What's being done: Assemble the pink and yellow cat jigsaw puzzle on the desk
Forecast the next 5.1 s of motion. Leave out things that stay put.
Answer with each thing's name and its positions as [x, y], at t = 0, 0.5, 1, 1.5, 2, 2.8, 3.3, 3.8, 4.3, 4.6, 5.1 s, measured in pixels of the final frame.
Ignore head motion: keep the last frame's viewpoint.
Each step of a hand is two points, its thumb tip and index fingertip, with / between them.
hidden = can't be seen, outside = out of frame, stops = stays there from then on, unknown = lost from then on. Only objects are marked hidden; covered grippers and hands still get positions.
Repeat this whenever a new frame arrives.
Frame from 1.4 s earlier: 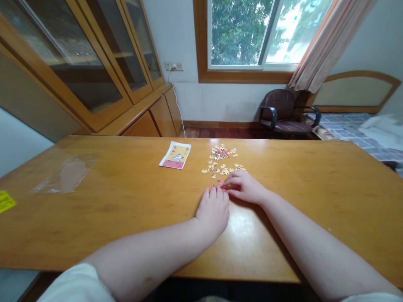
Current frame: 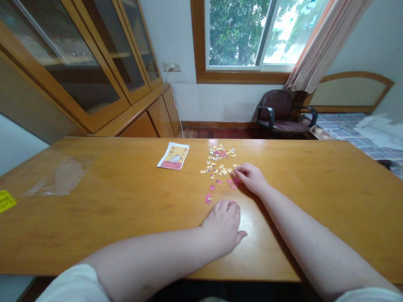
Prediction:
pink corner puzzle piece with white marking: [208, 199] [208, 199] [208, 199] [208, 199] [208, 199] [206, 196] [214, 198] stops
pink edge puzzle piece: [219, 181] [219, 181] [219, 181] [219, 181] [219, 181] [220, 183] [221, 186] [217, 193] stops
left hand: [247, 233]/[239, 208] [244, 231]/[236, 203] [246, 236]/[239, 208] [232, 228]/[218, 200] [242, 231]/[234, 201] [229, 224]/[216, 198] [233, 225]/[223, 209] [234, 225]/[225, 210] [235, 226]/[225, 211] [236, 228]/[225, 212] [233, 227]/[223, 206]
right hand: [235, 172]/[235, 175] [235, 172]/[234, 175] [235, 173]/[233, 176] [236, 186]/[234, 188] [233, 190]/[231, 191] [221, 186]/[218, 183] [221, 187]/[224, 186] [219, 193]/[218, 195] [218, 194]/[218, 195] [218, 194]/[218, 195] [220, 187]/[217, 186]

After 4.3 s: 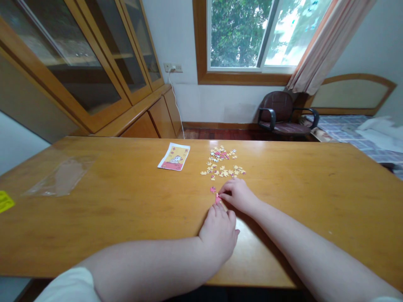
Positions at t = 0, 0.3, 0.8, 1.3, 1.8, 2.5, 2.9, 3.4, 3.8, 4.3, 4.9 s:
pink corner puzzle piece with white marking: [218, 201] [218, 201] [218, 201] [208, 196] stops
pink edge puzzle piece: [218, 195] [218, 196] [218, 196] [208, 191] stops
pink puzzle piece: [213, 190] [213, 190] [219, 187] [225, 185] [224, 188] [222, 191] stops
left hand: [237, 229]/[226, 213] [238, 231]/[226, 215] [235, 230]/[224, 208] [226, 219]/[215, 204] [227, 222]/[218, 203] [235, 232]/[225, 220] [235, 233]/[225, 219] [234, 228]/[225, 217] [226, 206]/[224, 192] [231, 205]/[229, 197] [232, 221]/[232, 203]
right hand: [220, 196]/[220, 197] [219, 195]/[219, 197] [222, 189]/[218, 187] [227, 185]/[225, 185] [224, 187]/[224, 187] [223, 192]/[222, 191] [223, 193]/[223, 192] [231, 181]/[228, 181] [230, 182]/[229, 184] [231, 180]/[229, 181] [222, 191]/[223, 187]

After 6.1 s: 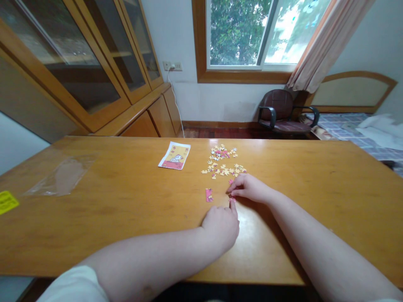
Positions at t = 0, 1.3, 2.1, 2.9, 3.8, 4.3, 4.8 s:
right hand: [230, 194]/[227, 194] [231, 192]/[228, 188] [238, 190]/[234, 192] [233, 191]/[232, 193] [233, 191]/[232, 187] [241, 176]/[239, 179] [243, 181]/[238, 181]

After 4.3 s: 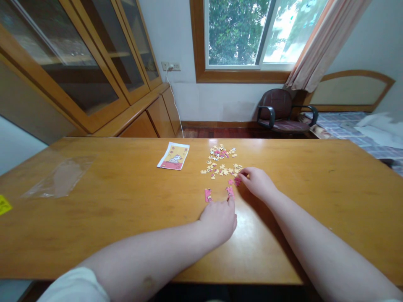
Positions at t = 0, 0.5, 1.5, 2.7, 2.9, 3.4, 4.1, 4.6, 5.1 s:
pink puzzle piece: [230, 182] [230, 182] [231, 182] [223, 201] [222, 201] [219, 201] [215, 199] stops
left hand: [233, 216]/[230, 198] [236, 217]/[230, 201] [202, 180]/[203, 183] [221, 199]/[223, 197] [222, 200]/[223, 202] [206, 194]/[206, 192] [209, 199]/[207, 198] stops
right hand: [240, 176]/[238, 179] [243, 180]/[237, 181] [231, 183]/[230, 183] [230, 188]/[228, 189] [229, 195]/[225, 196] [220, 201]/[218, 201] [215, 200]/[217, 197] [217, 200]/[218, 201] [215, 199]/[217, 197]

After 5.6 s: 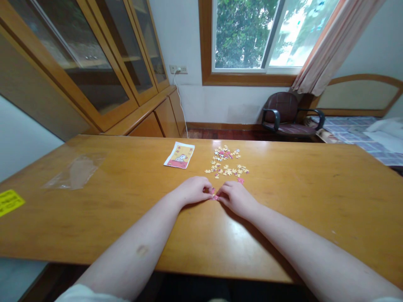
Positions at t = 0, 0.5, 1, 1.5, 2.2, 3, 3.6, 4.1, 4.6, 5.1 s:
pink puzzle piece: hidden hidden hidden [237, 184] [227, 192] [229, 198] stops
left hand: [215, 198]/[210, 198] [213, 197]/[210, 197] [213, 193]/[211, 194] [219, 198]/[218, 194] [224, 193]/[226, 194] [227, 195]/[227, 197] [231, 200]/[228, 196] stops
right hand: [216, 199]/[218, 197] [217, 198]/[218, 200] [239, 179]/[234, 178] [239, 184]/[236, 185] [224, 196]/[228, 193] [234, 198]/[233, 190] stops

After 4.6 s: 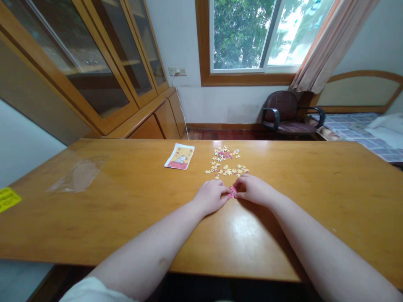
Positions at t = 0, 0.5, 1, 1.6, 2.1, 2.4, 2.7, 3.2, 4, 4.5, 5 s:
pink puzzle piece: hidden hidden hidden [240, 179] [240, 180] [242, 182] [244, 184] [245, 182] [222, 195] [225, 196] [226, 196]
left hand: [231, 196]/[232, 194] [232, 197]/[231, 195] [231, 197]/[232, 194] [213, 189]/[213, 190] [213, 194]/[212, 192] [215, 200]/[217, 195] [214, 197]/[214, 188] [213, 196]/[212, 187] [217, 197]/[214, 188] [221, 199]/[222, 197] [221, 202]/[224, 198]
right hand: [234, 195]/[235, 190] [234, 195]/[235, 190] [233, 194]/[235, 190] [242, 178]/[243, 179] [241, 182]/[238, 182] [244, 184]/[240, 184] [244, 183]/[243, 183] [245, 185]/[244, 185] [223, 194]/[220, 193] [231, 194]/[231, 194] [232, 198]/[230, 196]

